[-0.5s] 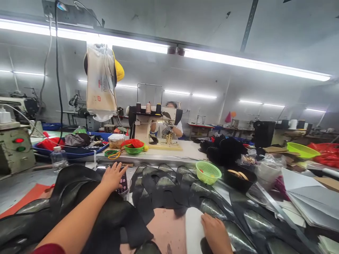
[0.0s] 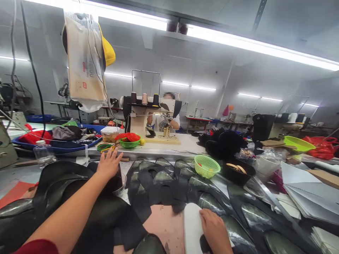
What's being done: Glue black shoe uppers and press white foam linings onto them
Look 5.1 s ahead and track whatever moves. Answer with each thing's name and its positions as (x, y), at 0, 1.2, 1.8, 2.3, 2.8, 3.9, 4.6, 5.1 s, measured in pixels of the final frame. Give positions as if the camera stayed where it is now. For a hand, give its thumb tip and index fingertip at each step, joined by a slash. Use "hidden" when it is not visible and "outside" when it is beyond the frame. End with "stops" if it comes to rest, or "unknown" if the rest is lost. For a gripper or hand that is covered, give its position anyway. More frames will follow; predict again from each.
stack of white foam linings: (192, 224) (194, 226) (195, 221) (193, 225) (203, 231) stops
black shoe upper: (150, 246) (150, 246) (150, 246) (150, 246) (150, 246) outside outside outside
left hand: (116, 168)/(123, 155) (194, 225)/(191, 208) (185, 220)/(188, 205) outside outside outside outside outside
right hand: (205, 217)/(198, 213) (198, 204)/(192, 195) (209, 230)/(204, 229) (204, 242)/(188, 215) outside outside outside (155, 253)/(146, 233)

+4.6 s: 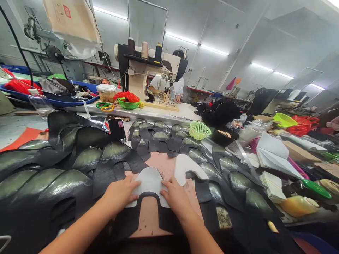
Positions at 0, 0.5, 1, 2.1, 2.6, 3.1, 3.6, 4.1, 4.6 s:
white foam lining: (149, 182) (148, 180) (136, 193) (151, 186) (150, 190) (156, 186) (154, 187) (155, 191) (161, 185)
black shoe upper: (149, 195) (150, 192) (136, 213) (150, 198) (151, 203) (156, 199) (142, 221) (140, 220) (148, 197)
left hand: (134, 195)/(139, 184) (146, 194)/(148, 179) (121, 252)/(133, 231) (123, 208)/(121, 194) (120, 223)/(120, 222) (138, 226)/(140, 231) (136, 223)/(127, 234) (142, 212)/(142, 201) (131, 209)/(130, 207)
right hand: (164, 192)/(161, 184) (151, 177)/(144, 167) (135, 196)/(140, 172) (136, 226)/(130, 218) (141, 230)/(134, 234) (136, 219)/(140, 220) (154, 208)/(154, 211) (140, 224)/(147, 211) (168, 181)/(172, 183)

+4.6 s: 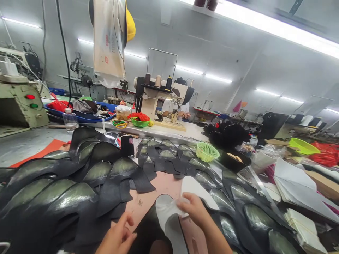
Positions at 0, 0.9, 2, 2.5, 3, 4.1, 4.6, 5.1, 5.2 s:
white foam lining: (168, 210) (152, 212) (171, 218) (190, 219) (195, 231) (162, 217) (163, 211) stops
black shoe upper: (154, 222) (153, 232) (158, 219) (163, 211) (162, 232) stops
right hand: (176, 206)/(180, 209) (155, 222)/(157, 215) (172, 204)/(171, 211) (204, 214)/(193, 213) (189, 240)/(184, 221) (174, 226)/(167, 218) (174, 221)/(168, 214) (174, 221)/(168, 211) (174, 220)/(168, 211)

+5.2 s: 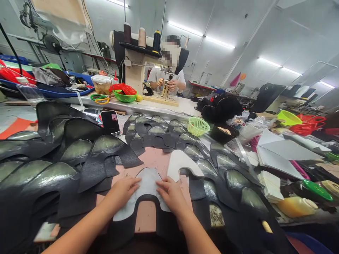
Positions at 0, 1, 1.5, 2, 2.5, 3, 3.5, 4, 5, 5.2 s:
white foam lining: (148, 183) (146, 184) (138, 187) (148, 185) (154, 183) (145, 183) (149, 178) (150, 174) stops
black shoe upper: (147, 198) (146, 197) (136, 207) (147, 200) (157, 202) (159, 220) (158, 190) (160, 201) (160, 200) (161, 203)
left hand: (137, 184)/(142, 179) (139, 183)/(144, 179) (121, 205)/(119, 210) (118, 199)/(124, 199) (153, 208)/(155, 185) (170, 205)/(176, 210) (149, 170)/(147, 171) (159, 186)/(165, 177) (158, 183)/(158, 189) (155, 183)/(154, 188)
right hand: (158, 189)/(152, 182) (157, 184)/(146, 178) (139, 189)/(134, 179) (167, 182)/(163, 174) (172, 214)/(175, 212) (173, 215)/(177, 213) (182, 208)/(174, 202) (171, 191)/(173, 188) (167, 182)/(160, 179) (163, 178)/(162, 188)

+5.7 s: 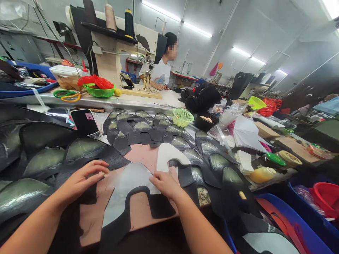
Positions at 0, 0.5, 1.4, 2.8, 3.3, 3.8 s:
white foam lining: (133, 178) (135, 173) (134, 175) (140, 172) stops
black shoe upper: (140, 190) (153, 202) (148, 185) (154, 200) (152, 202) (148, 194)
left hand: (105, 172)/(107, 172) (147, 191)/(148, 191) (148, 207)/(149, 208) (149, 208)/(157, 179) (149, 193)/(154, 185) (143, 194)/(151, 182)
right hand: (151, 179)/(157, 184) (156, 188)/(155, 180) (150, 170)/(152, 167) (169, 193)/(158, 182) (156, 190)/(153, 192) (161, 194)/(149, 186)

